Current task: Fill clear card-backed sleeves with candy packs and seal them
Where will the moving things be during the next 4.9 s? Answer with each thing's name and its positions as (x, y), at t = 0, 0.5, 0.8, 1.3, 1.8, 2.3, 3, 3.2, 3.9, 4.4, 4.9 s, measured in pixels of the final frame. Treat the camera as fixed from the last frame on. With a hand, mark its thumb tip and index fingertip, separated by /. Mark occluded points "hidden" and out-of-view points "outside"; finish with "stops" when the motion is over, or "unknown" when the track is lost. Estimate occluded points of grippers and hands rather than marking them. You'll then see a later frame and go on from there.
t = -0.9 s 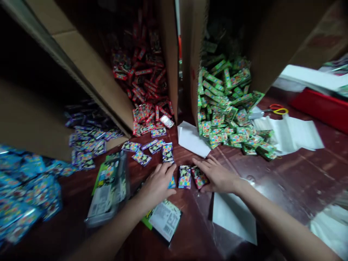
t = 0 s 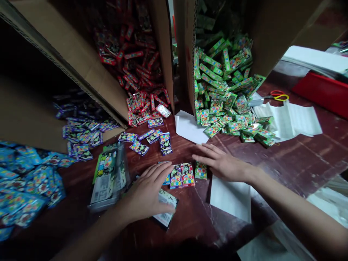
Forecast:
clear sleeve with green printed card: (158, 203) (148, 222) (127, 238) (129, 235) (141, 224) (144, 227) (148, 222) (153, 218) (158, 208) (168, 190) (181, 218)
blue candy pack: (166, 179) (161, 178) (160, 188) (161, 223) (161, 215) hidden hidden hidden hidden hidden hidden
purple candy pack: (176, 176) hidden hidden hidden (173, 212) (166, 216) hidden hidden hidden hidden hidden
red candy pack: (188, 175) (188, 175) (188, 175) (188, 175) (188, 175) (188, 175) (180, 205) (178, 204) hidden hidden hidden
green candy pack: (201, 170) (199, 172) (199, 172) (199, 172) (199, 172) (199, 172) (199, 172) (199, 172) (183, 200) (175, 176) hidden
left hand: (170, 209)/(175, 168) outside/(156, 212) (138, 250)/(130, 216) (140, 255)/(137, 211) (150, 242)/(146, 204) (154, 246)/(148, 205) (157, 241)/(153, 201) (162, 236)/(156, 198) (166, 225)/(162, 190) (176, 208)/(155, 178) (168, 202)/(167, 186)
right hand: (206, 173)/(193, 159) (165, 201)/(159, 172) (162, 203)/(154, 184) (173, 242)/(153, 205) (177, 234)/(156, 192) (176, 238)/(160, 200) (189, 221)/(172, 198) (183, 225)/(168, 196) (193, 211)/(174, 192) (183, 201)/(178, 171) (187, 192)/(184, 181)

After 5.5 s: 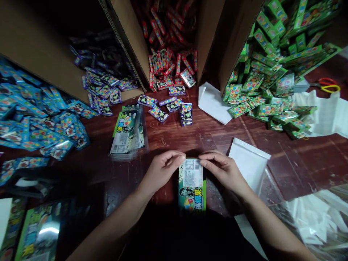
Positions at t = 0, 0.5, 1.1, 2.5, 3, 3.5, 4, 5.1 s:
clear sleeve with green printed card: (192, 185) (194, 185) (193, 177) (193, 177) (193, 177) (193, 177) (192, 181) (185, 177)
sheet of clear seal stickers: (248, 164) (248, 164) (243, 147) (238, 159) (236, 159) (234, 159) (238, 164) (238, 164)
left hand: (185, 159)/(186, 157) (192, 161)/(192, 160) (266, 168)/(259, 141) (235, 132)/(229, 134) (240, 164)/(244, 156) (240, 165)/(243, 156) (189, 155)/(190, 151) (177, 155)/(176, 142)
right hand: (202, 163)/(200, 158) (208, 163)/(205, 164) (261, 150)/(260, 146) (258, 143)/(254, 151) (257, 145)/(255, 141) (254, 143)/(254, 128) (235, 150)/(237, 129) (208, 156)/(216, 130)

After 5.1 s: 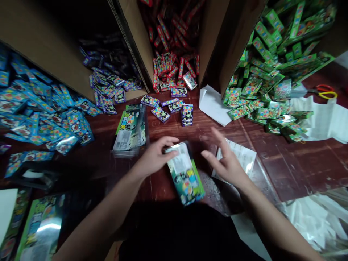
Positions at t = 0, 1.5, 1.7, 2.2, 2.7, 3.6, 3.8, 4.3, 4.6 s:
clear sleeve with green printed card: (184, 173) (190, 189) (190, 191) (193, 192) (185, 196) outside stops
clear sleeve with green printed card: (127, 130) (127, 130) (127, 130) (127, 130) (127, 130) (127, 130) (149, 173) (171, 178) (176, 176)
left hand: (177, 153)/(176, 140) (182, 165)/(185, 163) (185, 166)/(186, 166) (188, 171)/(189, 169) (187, 170)/(189, 169) (80, 200)/(66, 182) (128, 164)/(139, 159) (179, 176)/(186, 164) (180, 178)/(180, 169)
right hand: (206, 153)/(214, 129) (200, 169)/(211, 142) (199, 166)/(209, 140) (210, 169)/(207, 158) (197, 172)/(195, 168) (139, 167)/(138, 162) (163, 210)/(151, 201) (186, 162)/(188, 158) (193, 168)/(190, 161)

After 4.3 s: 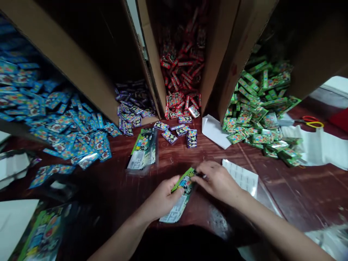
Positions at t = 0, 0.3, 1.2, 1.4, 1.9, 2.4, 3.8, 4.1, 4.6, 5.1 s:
clear sleeve with green printed card: (178, 196) (183, 193) (181, 177) stops
sheet of clear seal stickers: (240, 180) (240, 180) (240, 180) (240, 180) (240, 180) (240, 180) (240, 180) (240, 180) (240, 180) (263, 183)
blue candy pack: hidden hidden hidden (97, 141) (198, 166) (195, 169) (181, 166) stops
purple candy pack: (185, 120) (185, 120) (185, 120) (182, 119) (217, 158) (209, 163) (194, 169) stops
red candy pack: (194, 112) (194, 112) (194, 112) (194, 112) (194, 112) (194, 112) (194, 110) (195, 107) (207, 153) (207, 163)
green candy pack: hidden hidden hidden hidden hidden hidden (241, 130) (237, 132) (228, 158) (218, 180)
left hand: (188, 190)/(194, 180) (188, 192)/(188, 184) (94, 153)/(85, 150) (105, 147)/(90, 141) (206, 162)/(198, 150) (200, 174)/(198, 152) (198, 113)/(193, 107) (198, 109)/(194, 102) (213, 148)/(215, 143) (213, 155)/(217, 152)
right hand: (194, 177)/(195, 174) (199, 181)/(197, 176) (185, 118)/(182, 113) (181, 120)/(181, 114) (211, 148)/(215, 153) (214, 172)/(205, 148) (235, 134)/(245, 123) (231, 136)/(244, 126) (240, 161)/(242, 153) (247, 199)/(257, 181)

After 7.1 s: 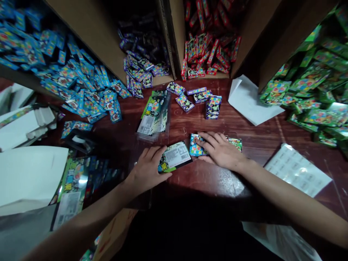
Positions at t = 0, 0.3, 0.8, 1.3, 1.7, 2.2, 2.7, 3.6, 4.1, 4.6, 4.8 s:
clear sleeve with green printed card: (169, 159) (174, 158) (181, 156) (184, 156) (188, 155) (192, 157) (213, 158) (212, 178) (212, 179) (215, 176) (217, 177)
blue candy pack: (197, 145) (199, 160) hidden hidden hidden hidden hidden hidden hidden hidden hidden
green candy pack: (235, 145) (235, 145) (240, 152) (245, 158) (238, 158) (237, 160) hidden hidden hidden hidden hidden
left hand: (169, 171)/(167, 148) (173, 171)/(178, 146) (181, 169)/(186, 144) (182, 166)/(191, 143) (188, 167)/(195, 143) (191, 168)/(201, 145) (225, 164)/(217, 134) (218, 147)/(219, 138) (227, 151)/(223, 152) (230, 154)/(227, 152) (234, 156)/(231, 153)
right hand: (201, 158)/(197, 141) (201, 173)/(195, 149) (210, 172)/(209, 138) (222, 180)/(218, 144) (216, 174)/(213, 148) (229, 175)/(229, 145) (246, 158)/(244, 144) (242, 163)/(241, 154) (243, 156)/(239, 159) (256, 157)/(248, 159) (260, 157)/(252, 161)

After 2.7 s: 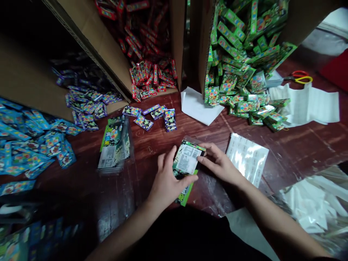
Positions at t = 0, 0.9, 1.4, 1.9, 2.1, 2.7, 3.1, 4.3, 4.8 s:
clear sleeve with green printed card: (185, 168) (188, 187) (188, 189) (201, 181) (202, 182) (201, 184) (207, 182) (212, 190) (206, 189)
left hand: (189, 173)/(175, 147) (180, 159)/(179, 149) (186, 160)/(185, 162) (191, 162)/(189, 160) (194, 163)/(193, 160) (196, 163)/(196, 162) (204, 160)/(203, 161) (217, 171)/(216, 164) (211, 171)/(210, 160)
right hand: (202, 161)/(199, 148) (201, 167)/(200, 158) (198, 161)/(199, 164) (207, 158)/(206, 161) (210, 157)/(209, 161) (212, 160)/(211, 164) (224, 164)/(218, 162) (230, 166)/(221, 146) (217, 166)/(222, 149)

